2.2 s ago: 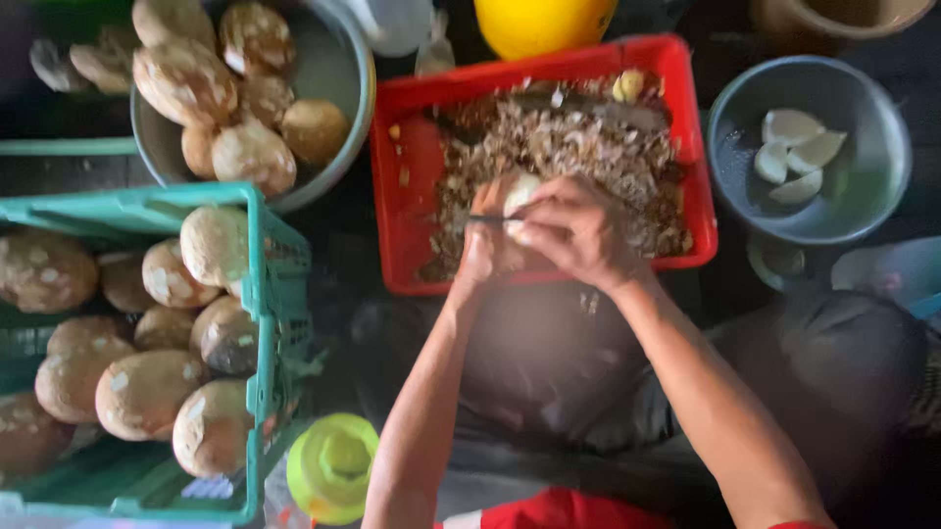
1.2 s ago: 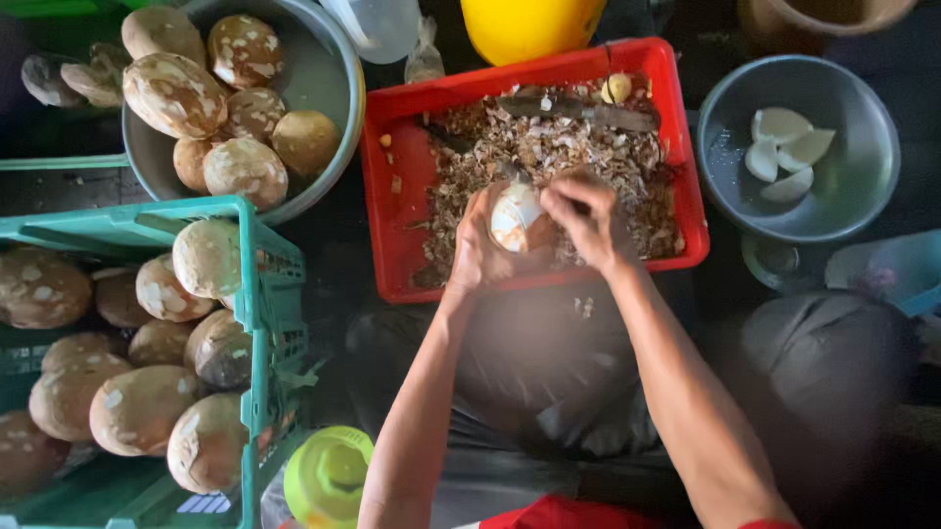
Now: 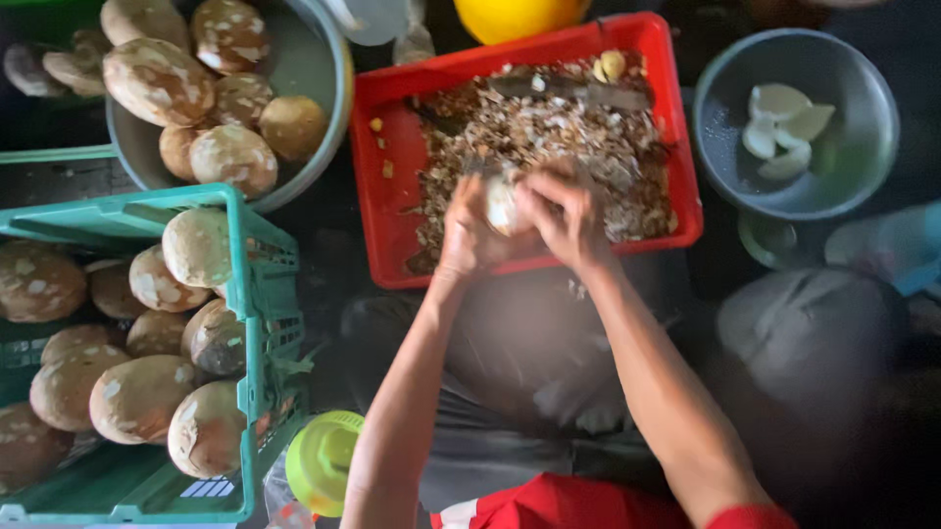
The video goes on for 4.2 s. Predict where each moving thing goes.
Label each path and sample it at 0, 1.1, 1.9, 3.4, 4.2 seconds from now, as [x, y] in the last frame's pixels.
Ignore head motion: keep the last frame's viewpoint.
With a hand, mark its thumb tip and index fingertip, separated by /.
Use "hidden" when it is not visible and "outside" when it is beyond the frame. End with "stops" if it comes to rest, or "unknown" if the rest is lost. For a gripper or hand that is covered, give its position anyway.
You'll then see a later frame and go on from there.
small dark peeler knife: [493, 170] [547, 150] [521, 158] [517, 170] [536, 159]
left hand: [539, 226]/[511, 173] [521, 238]/[480, 162] [541, 234]/[484, 170] [540, 247]/[499, 171] [541, 253]/[478, 178]
right hand: [532, 187]/[533, 180] [558, 178]/[555, 175] [535, 181]/[533, 179] [525, 183]/[528, 193] [552, 180]/[548, 178]

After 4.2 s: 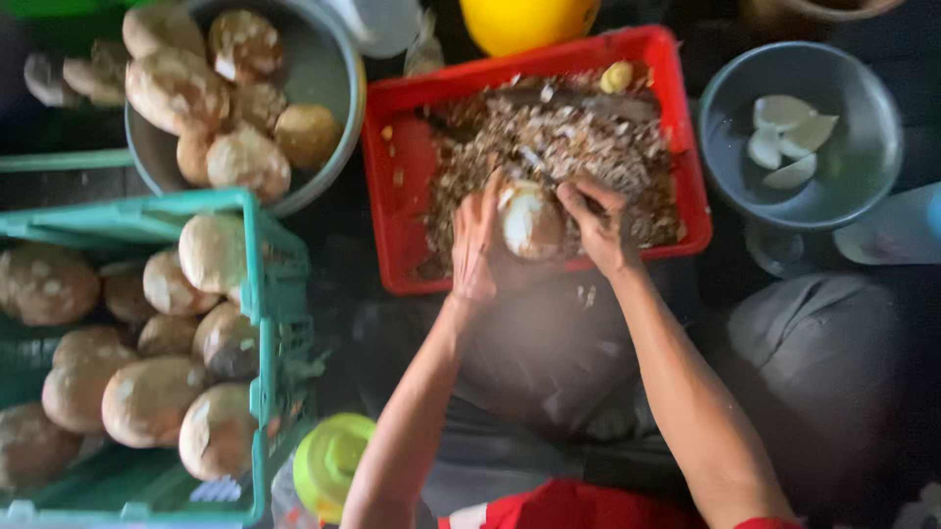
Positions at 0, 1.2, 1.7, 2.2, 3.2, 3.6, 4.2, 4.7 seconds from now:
partly peeled coconut: [531, 220] [522, 206] [522, 217] [524, 217] [519, 206] [520, 210] [517, 221] [519, 211]
small dark peeler knife: [541, 169] [491, 200] [511, 185] [525, 181] [484, 208] [520, 170] [505, 195] [482, 213]
left hand: [547, 261]/[485, 187] [537, 227]/[501, 181] [526, 235]/[500, 187] [486, 242]/[498, 185] [542, 228]/[510, 179] [545, 233]/[503, 178] [536, 237]/[511, 182] [543, 233]/[521, 191]
right hand: [557, 189]/[553, 188] [523, 222]/[523, 210] [530, 215]/[530, 205] [543, 210]/[541, 205] [530, 213]/[531, 204] [528, 202]/[530, 198] [528, 198]/[528, 198] [523, 211]/[528, 204]

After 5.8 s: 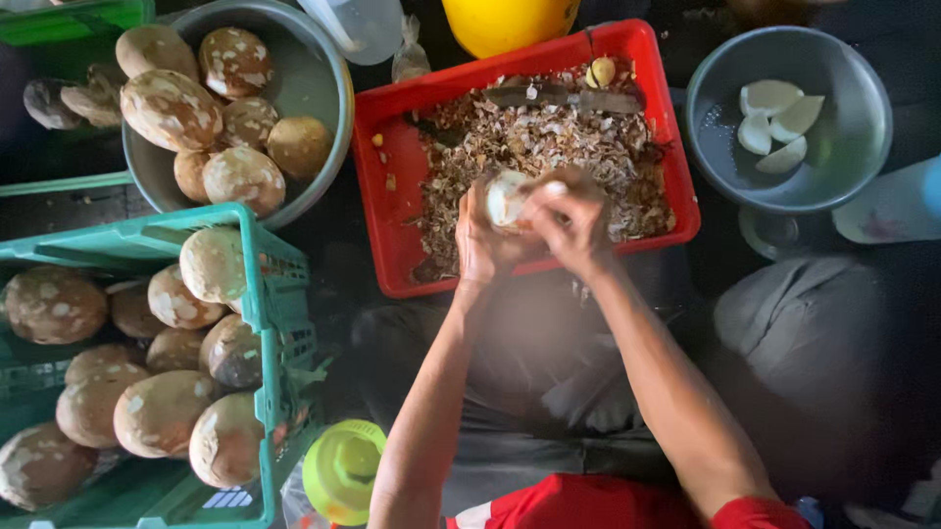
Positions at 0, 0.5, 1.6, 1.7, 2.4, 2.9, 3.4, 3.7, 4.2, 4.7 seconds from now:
small dark peeler knife: [507, 176] [542, 164] [549, 165] [536, 177] [521, 180] [498, 199] [529, 184] [548, 169] [538, 165] [555, 160]
left hand: [507, 225]/[491, 181] [538, 239]/[474, 170] [540, 251]/[481, 169] [532, 243]/[491, 173] [508, 230]/[495, 176] [486, 230]/[498, 179] [517, 229]/[498, 186] [538, 244]/[496, 183] [525, 230]/[504, 174] [532, 234]/[479, 171]
right hand: [530, 206]/[532, 198] [563, 186]/[555, 180] [560, 186]/[554, 181] [545, 195]/[541, 199] [547, 189]/[544, 188] [535, 200]/[533, 202] [553, 202]/[552, 199] [561, 187]/[558, 177] [550, 187]/[546, 190] [571, 183]/[567, 176]

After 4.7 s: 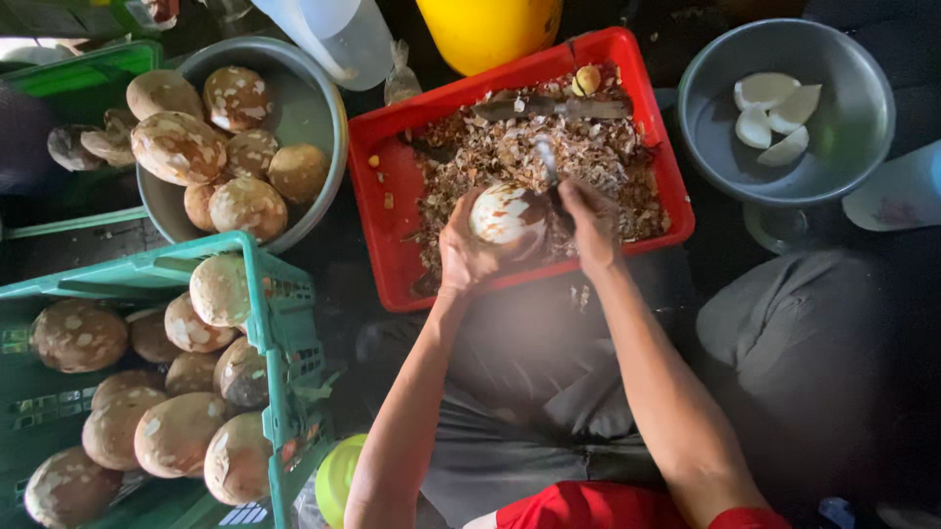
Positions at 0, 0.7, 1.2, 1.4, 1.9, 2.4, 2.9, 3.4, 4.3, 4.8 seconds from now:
small dark peeler knife: [550, 166] [536, 183] [505, 182] [510, 178] [484, 203] [532, 171] [538, 169] [486, 194] [539, 181] [543, 164]
left hand: [529, 241]/[474, 182] [519, 229]/[487, 182] [520, 236]/[483, 195] [517, 226]/[486, 190] [534, 236]/[491, 180] [542, 236]/[485, 182] [510, 241]/[493, 179] [516, 225]/[491, 196] [535, 221]/[490, 181] [506, 230]/[479, 175]
right hand: [567, 188]/[563, 181] [538, 196]/[536, 190] [519, 203]/[524, 203] [532, 195]/[529, 193] [530, 205]/[532, 204] [542, 188]/[538, 187] [551, 189]/[547, 180] [516, 193]/[519, 191] [550, 202]/[549, 195] [556, 190]/[548, 188]

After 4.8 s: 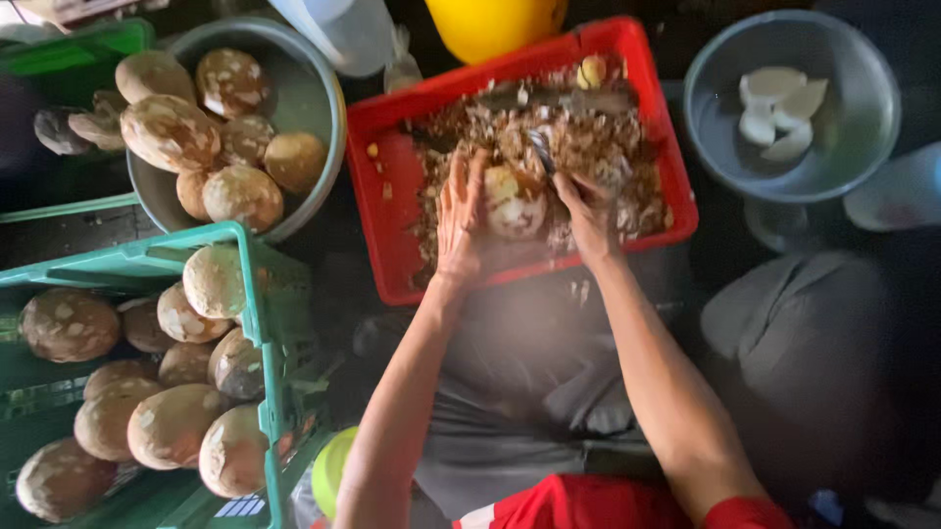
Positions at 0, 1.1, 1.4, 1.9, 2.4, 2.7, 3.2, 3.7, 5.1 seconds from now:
small dark peeler knife: [544, 157] [495, 199] [480, 192] [478, 182] [549, 165] [538, 154] [472, 190] [482, 186] [513, 154]
left hand: [506, 224]/[479, 167] [504, 216]/[476, 165] [507, 216]/[478, 174] [519, 218]/[479, 174] [531, 228]/[477, 178] [515, 233]/[473, 170] [517, 224]/[488, 179] [521, 223]/[472, 182] [507, 211]/[469, 176]
right hand: [556, 184]/[548, 181] [524, 207]/[524, 201] [525, 194]/[525, 189] [512, 179]/[513, 180] [549, 170]/[550, 171] [550, 177]/[543, 177] [514, 197]/[514, 183] [517, 186]/[519, 190] [531, 177]/[528, 176]

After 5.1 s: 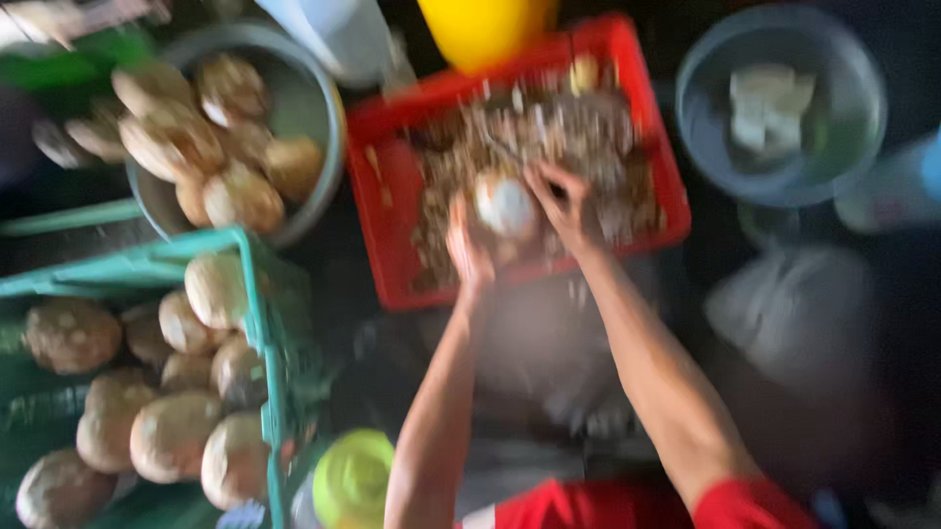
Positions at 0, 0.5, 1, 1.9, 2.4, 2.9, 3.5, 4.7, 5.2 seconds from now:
small dark peeler knife: [509, 154] [526, 170] [461, 206] [496, 166] [508, 175] [501, 157] [517, 157] [519, 156] [517, 168]
left hand: [504, 211]/[466, 177] [526, 232]/[485, 171] [522, 227]/[480, 172] [514, 220]/[478, 178] [477, 230]/[468, 191] [520, 216]/[478, 176] [520, 218]/[478, 178] [523, 218]/[472, 182] [510, 225]/[476, 184]
right hand: [527, 177]/[524, 176] [544, 182]/[532, 183] [507, 205]/[506, 194] [521, 187]/[517, 176] [530, 195]/[532, 192] [522, 176]/[522, 172] [531, 178]/[531, 167] [533, 183]/[537, 172] [537, 187]/[534, 189]

